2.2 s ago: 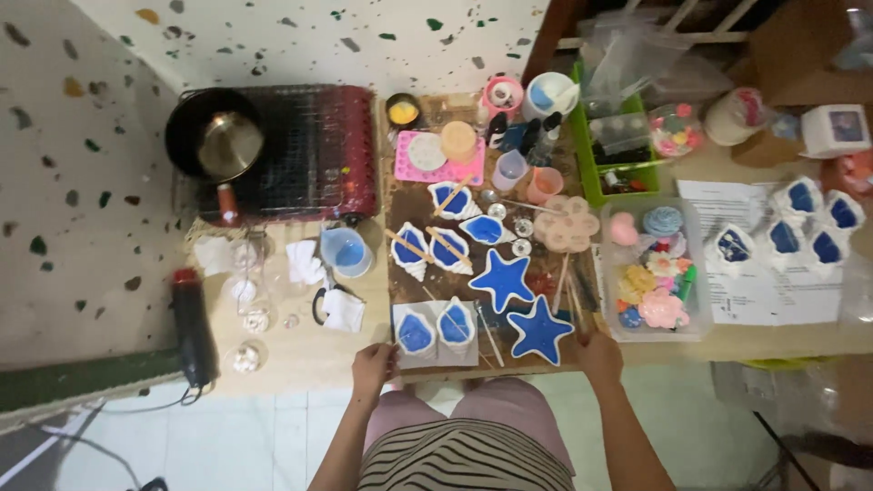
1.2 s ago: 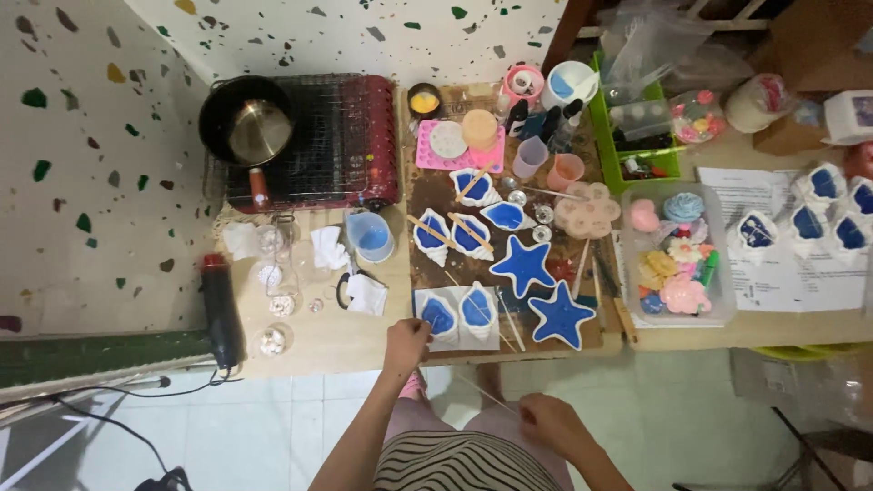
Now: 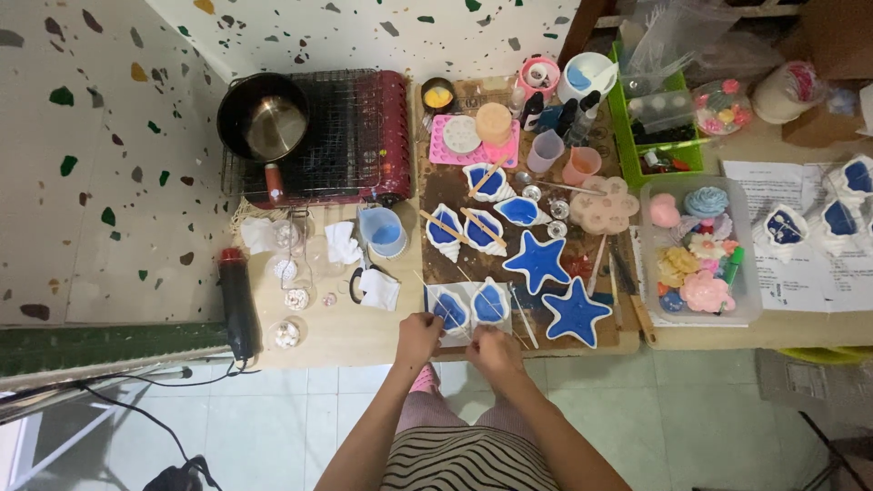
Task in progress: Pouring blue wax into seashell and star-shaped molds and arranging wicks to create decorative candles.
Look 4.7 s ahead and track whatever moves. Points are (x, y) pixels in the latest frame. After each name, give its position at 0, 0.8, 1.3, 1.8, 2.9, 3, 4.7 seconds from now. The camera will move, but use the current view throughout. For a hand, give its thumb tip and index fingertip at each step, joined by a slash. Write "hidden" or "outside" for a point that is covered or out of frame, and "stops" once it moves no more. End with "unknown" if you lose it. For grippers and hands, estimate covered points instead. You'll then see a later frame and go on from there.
left hand: (439, 318)/(442, 331) (443, 319)/(441, 330) (442, 317)/(441, 331) (442, 317)/(441, 330) (422, 323)/(426, 342) (412, 323)/(421, 347) (447, 342)/(443, 345)
right hand: (470, 348)/(477, 344) (468, 346)/(476, 343) (468, 348)/(474, 344) (468, 346)/(473, 342) (472, 345)/(480, 336) (485, 342)/(490, 337) (700, 145)/(694, 141)

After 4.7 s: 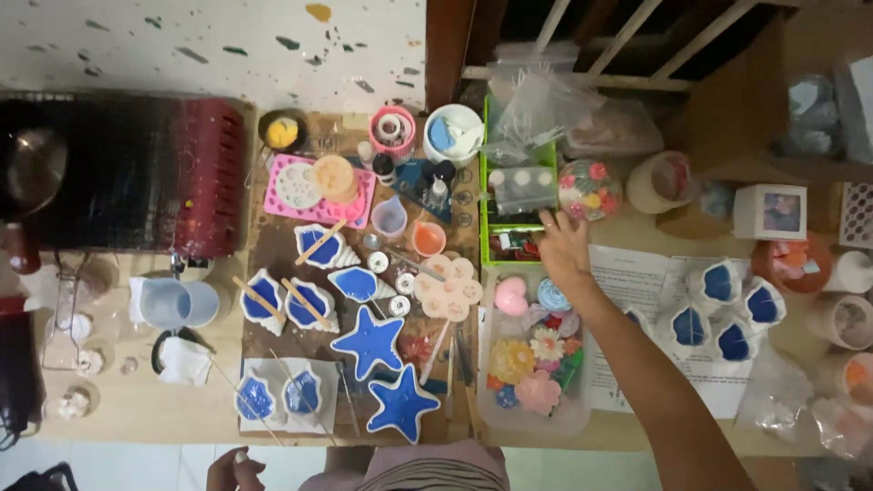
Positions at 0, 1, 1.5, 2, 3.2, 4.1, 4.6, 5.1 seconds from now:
flat wooden wick holder stick: hidden hidden hidden (510, 235) (444, 305) (382, 310) (377, 311) (361, 296)
left hand: (238, 458)/(240, 456) (262, 471)/(263, 464) (270, 461)/(272, 456) (276, 452)/(276, 447) (379, 338)/(354, 320) (353, 328)/(345, 333) (373, 332)/(355, 330) (327, 306)/(341, 308)
right hand: (541, 244)/(539, 237) (535, 239)/(537, 235) (540, 242)/(538, 244) (542, 252)/(541, 247) (479, 302)/(472, 293) (397, 291)/(391, 289) (394, 292)/(386, 290) (373, 276)/(366, 274)

